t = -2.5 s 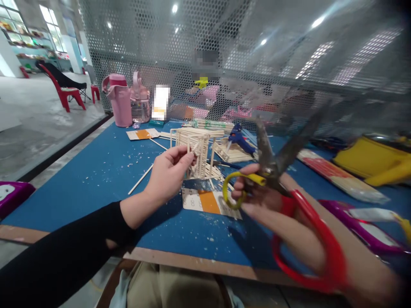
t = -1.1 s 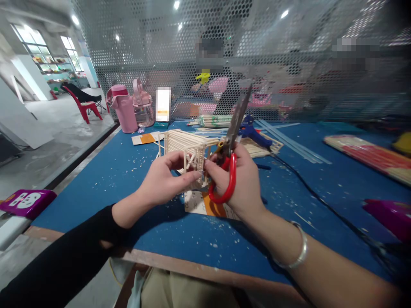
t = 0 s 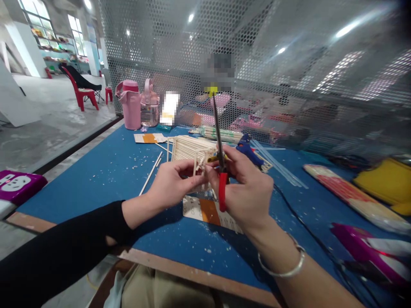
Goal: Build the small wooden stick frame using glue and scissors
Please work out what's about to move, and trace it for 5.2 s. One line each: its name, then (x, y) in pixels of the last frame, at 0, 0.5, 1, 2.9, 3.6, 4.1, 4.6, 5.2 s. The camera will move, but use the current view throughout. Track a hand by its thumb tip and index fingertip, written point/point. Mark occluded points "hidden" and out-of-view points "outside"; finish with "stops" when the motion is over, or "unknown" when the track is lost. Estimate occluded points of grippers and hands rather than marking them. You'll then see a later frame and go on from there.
scissors with red and yellow handles: (222, 161) (219, 162) (274, 150) (244, 208) (253, 217) hidden hidden (237, 184)
left hand: (210, 179)/(210, 173) (208, 180)/(211, 175) (196, 163)/(195, 161) (196, 157)/(201, 156) (201, 166)/(209, 163) (202, 171)/(206, 165) (192, 156)/(196, 152) (196, 159)/(203, 157)
right hand: (209, 169)/(213, 145) (207, 172)/(211, 150) (235, 157)/(247, 140) (240, 208)/(239, 229) (253, 208)/(267, 271) unknown

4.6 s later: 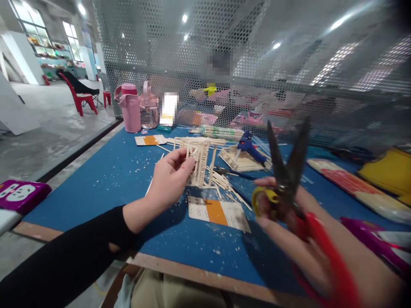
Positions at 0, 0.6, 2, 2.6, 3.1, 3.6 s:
scissors with red and yellow handles: hidden (242, 183) (242, 148) (256, 150) (256, 154) (270, 155)
wooden stick frame: (195, 160) (199, 162) (202, 165) (209, 168) (212, 163) (197, 155)
left hand: (195, 157)/(199, 153) (199, 160)/(207, 158) (202, 160)/(207, 153) (204, 166)/(217, 156) (214, 171)/(208, 187) (201, 161)/(204, 160)

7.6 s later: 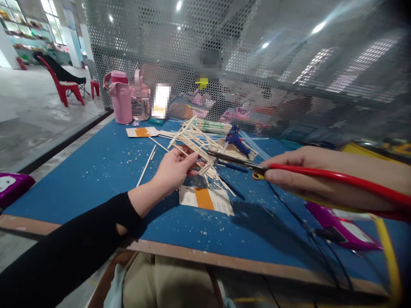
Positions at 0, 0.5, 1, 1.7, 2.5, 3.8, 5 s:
scissors with red and yellow handles: (265, 171) (265, 171) (256, 173) (249, 179) (250, 181) (261, 165) (242, 153)
wooden stick frame: (193, 148) (192, 145) (183, 140) (184, 141) (188, 140) (184, 138) (175, 152)
left hand: (198, 153)/(198, 154) (197, 152)/(198, 153) (187, 143)/(190, 146) (189, 145)/(189, 148) (190, 146)/(191, 148) (187, 144)/(188, 145) (213, 164)/(216, 182)
right hand: (258, 175)/(289, 191) (249, 176)/(288, 188) (241, 190)/(239, 180) (243, 178)/(233, 181) (249, 178)/(254, 197) (280, 160)/(235, 166) (235, 151)/(246, 179)

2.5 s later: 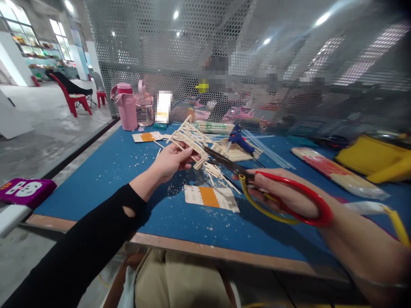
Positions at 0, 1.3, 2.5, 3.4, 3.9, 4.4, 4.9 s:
scissors with red and yellow handles: (250, 178) (260, 162) (242, 152) (250, 157) (240, 154) (229, 147) (238, 148)
wooden stick frame: (191, 143) (187, 140) (179, 155) (179, 155) (179, 155) (197, 146) (202, 148)
left hand: (193, 148)/(194, 150) (189, 146)/(191, 147) (216, 164)/(219, 180) (213, 170)/(218, 188) (165, 173)/(161, 163) (186, 144)/(184, 145) (214, 161)/(202, 166)
right hand: (249, 175)/(257, 193) (275, 157)/(237, 164) (234, 150)/(247, 176) (225, 173)/(223, 174) (212, 163)/(221, 153) (204, 157)/(214, 145) (211, 157)/(220, 145)

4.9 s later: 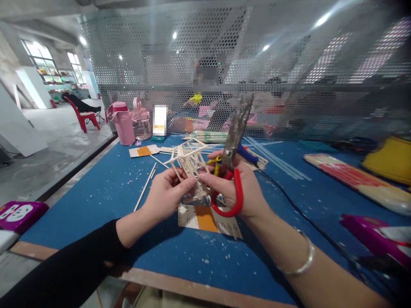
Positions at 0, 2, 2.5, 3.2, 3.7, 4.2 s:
scissors with red and yellow handles: (228, 164) (229, 190) (229, 190) (238, 193) (226, 188) (212, 183)
wooden stick frame: (189, 164) (178, 162) stops
left hand: (202, 179)/(192, 184) (179, 167)/(176, 170) (180, 167)/(175, 171) (178, 165)/(174, 170) (183, 168)/(177, 172) (183, 169)/(179, 172)
right hand: (199, 175)/(210, 160) (222, 196)/(242, 216) (221, 185)/(241, 206) (227, 206)/(225, 193) unknown

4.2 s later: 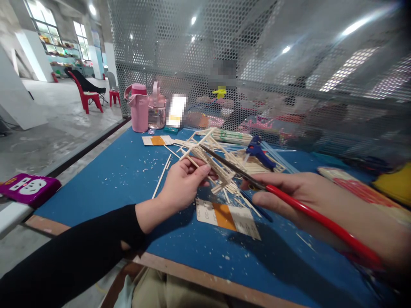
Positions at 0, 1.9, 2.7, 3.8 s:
scissors with red and yellow handles: (262, 186) (264, 171) (258, 187) (258, 187)
wooden stick frame: (207, 159) (215, 174) (202, 164) (191, 153)
white card with orange stripe: (226, 217) (226, 217) (222, 216) (249, 185)
left hand: (211, 165)/(206, 168) (207, 173)/(204, 149) (189, 145)/(181, 150) (184, 162)/(191, 158)
right hand: (239, 190)/(248, 199) (230, 183)/(234, 162) (224, 216)/(224, 203) (233, 189)/(237, 171)

